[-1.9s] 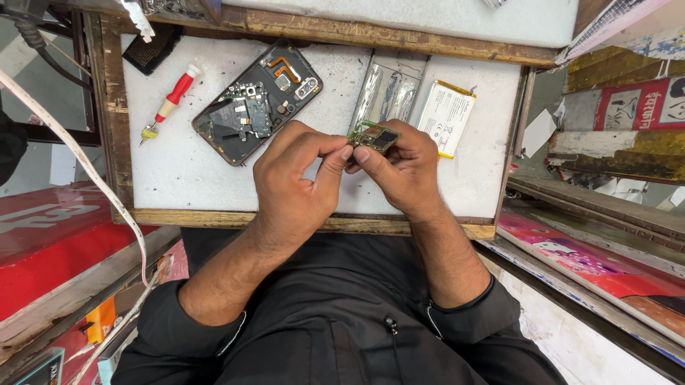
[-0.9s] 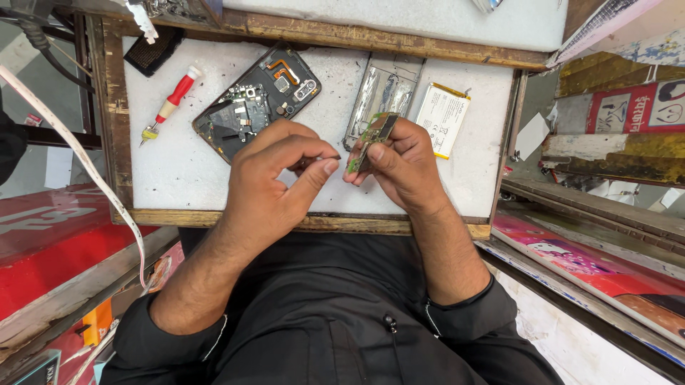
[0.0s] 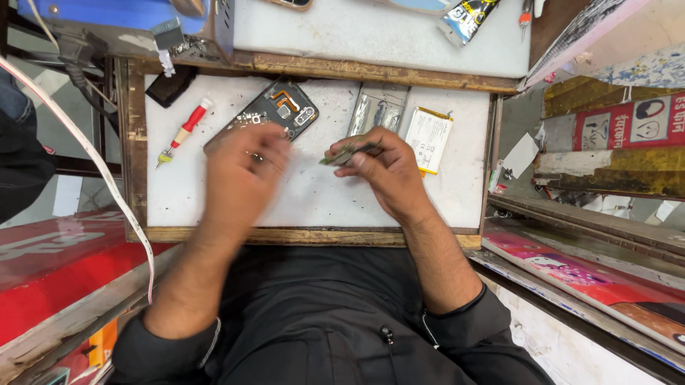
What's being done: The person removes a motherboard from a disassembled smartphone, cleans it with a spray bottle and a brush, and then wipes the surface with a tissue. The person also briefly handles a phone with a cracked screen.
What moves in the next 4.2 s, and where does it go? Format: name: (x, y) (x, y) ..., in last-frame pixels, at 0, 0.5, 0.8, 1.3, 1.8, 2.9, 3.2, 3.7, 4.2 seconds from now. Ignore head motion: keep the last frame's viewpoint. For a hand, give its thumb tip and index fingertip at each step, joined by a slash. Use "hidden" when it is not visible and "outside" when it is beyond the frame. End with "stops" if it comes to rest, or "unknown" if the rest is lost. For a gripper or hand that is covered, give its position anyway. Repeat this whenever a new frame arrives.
small green motherboard: (351, 153) (320, 176) stops
clear spray bottle: hidden hidden hidden hidden hidden (269, 214) (274, 205) (282, 213) (289, 222)
left hand: (285, 150)/(276, 132) (301, 175)/(316, 158) (309, 174)/(307, 153) (307, 194)/(308, 185) (289, 172)/(288, 160) (272, 220)/(261, 144) (294, 218)/(280, 160) (292, 221)/(297, 184) (303, 227)/(306, 188)
right hand: (356, 158)/(354, 150) (401, 120)/(403, 115) (425, 62)/(422, 48) outside unknown

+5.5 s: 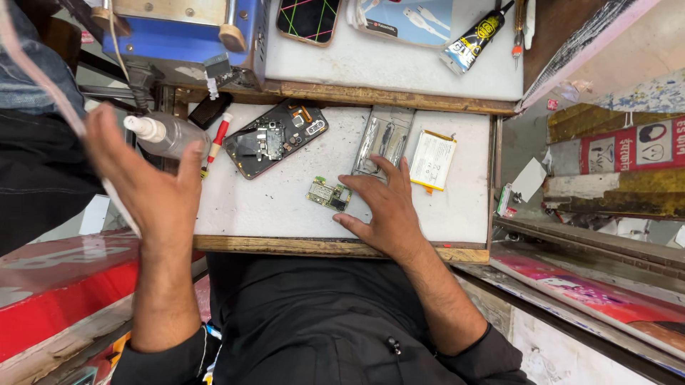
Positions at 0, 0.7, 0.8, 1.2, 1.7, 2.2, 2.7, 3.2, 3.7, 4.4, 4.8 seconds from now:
white toothbrush: hidden hidden hidden hidden hidden outside (481, 182) (343, 193) (302, 205) (315, 212) (317, 203)
left hand: (188, 150)/(124, 128) (298, 206)/(290, 197) (322, 218)/(317, 196) (338, 221)/(328, 173) (308, 195)/(300, 168) (305, 194)/(309, 184) (346, 226)/(350, 209) (305, 221)/(312, 206) (293, 238)/(294, 211) (310, 250)/(307, 221) (309, 252)/(306, 222)
right hand: (341, 216)/(344, 180) (340, 222)/(337, 194) (341, 223)/(339, 194) (388, 178)/(391, 157) (519, 47)/(533, 25) (550, 36)/(558, 24) (484, 179)/(485, 173) (352, 221)/(354, 200) (336, 218)/(344, 165) (332, 216)/(344, 169) (333, 219)/(343, 172)

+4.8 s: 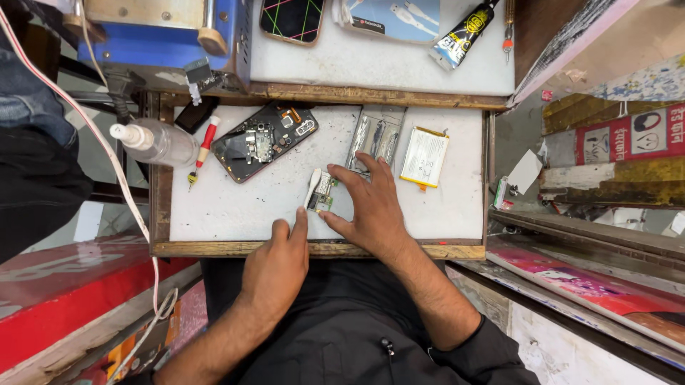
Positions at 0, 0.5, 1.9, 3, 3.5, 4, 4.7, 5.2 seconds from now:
white toothbrush: (307, 200) (303, 215) (306, 208) (300, 203) (303, 193) (304, 192) (307, 188) (308, 217)
left hand: (300, 250)/(296, 220) (292, 257)/(296, 222) (290, 253)/(296, 220) (290, 245)/(293, 213) (296, 237)/(295, 203) (296, 240)/(295, 204) (289, 244)/(294, 204) (290, 257)/(297, 216)
right hand: (324, 217)/(333, 168) (323, 214)/(332, 166) (324, 208)/(338, 165) (325, 208)/(327, 171) (325, 207)/(334, 171) (325, 207)/(335, 179) stops

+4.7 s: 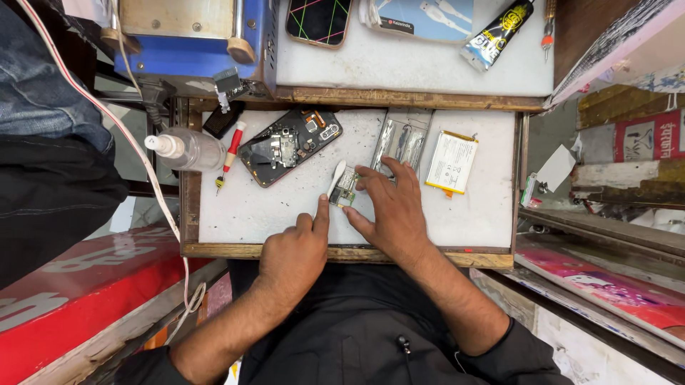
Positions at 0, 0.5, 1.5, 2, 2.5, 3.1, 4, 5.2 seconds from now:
small green motherboard: (345, 187) (344, 181) (333, 177) (338, 155) (333, 161) (342, 170) stops
white toothbrush: (330, 190) (330, 219) (330, 193) hidden hidden (307, 199) (306, 183) (298, 187)
left hand: (310, 246)/(316, 207) (311, 259)/(319, 219) (330, 196)/(336, 160) unknown
right hand: (348, 211)/(361, 186) (348, 207)/(362, 182) (345, 204)/(359, 175) (355, 169)/(359, 157) (348, 195)/(359, 160) (375, 130)/(390, 89) outside outside

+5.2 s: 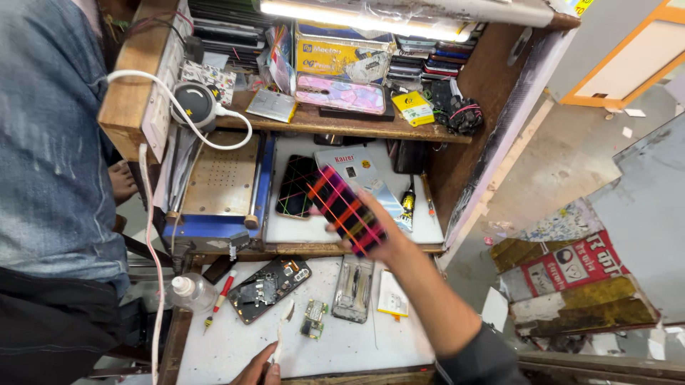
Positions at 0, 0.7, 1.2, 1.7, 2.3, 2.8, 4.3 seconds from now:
white toothbrush: (278, 342) (271, 339) (273, 341) (273, 341) (266, 335) (263, 335) (270, 346)
phone wrapped in orange and pink rubber bands: (347, 211) (395, 261) (419, 268) (444, 269) (542, 230) (548, 215) (594, 139)
left hand: (275, 360)/(272, 340) (267, 365)/(262, 344) (270, 364)/(267, 344) (270, 365)/(266, 345) (264, 363)/(258, 343) (259, 363)/(255, 343) (269, 372)/(263, 352)
right hand: (361, 189)/(326, 195) (425, 254)/(387, 227) (450, 264)/(414, 233) (478, 265)/(440, 231) (590, 239)/(551, 197) (588, 221)/(555, 183) (586, 229)/(553, 200)

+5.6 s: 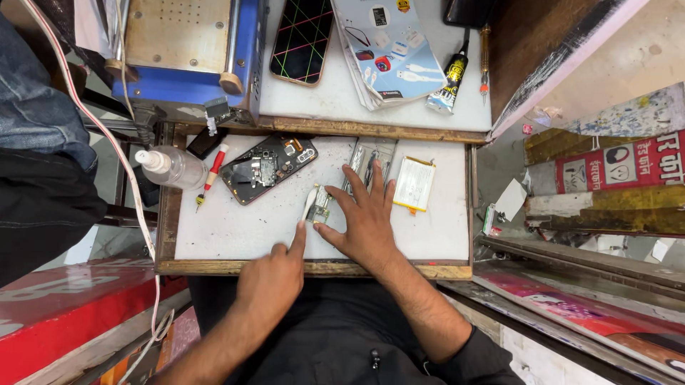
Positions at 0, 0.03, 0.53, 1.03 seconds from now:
small green motherboard: (320, 205) (320, 208) (309, 212) (315, 193)
white toothbrush: (304, 215) (307, 214) (289, 221) (298, 191)
left hand: (295, 262)/(300, 225) (296, 260)/(301, 225) (306, 227)/(308, 194) (304, 219)/(309, 189)
right hand: (319, 230)/(329, 191) (319, 231)/(329, 192) (308, 234)/(322, 192) (308, 216)/(327, 174)

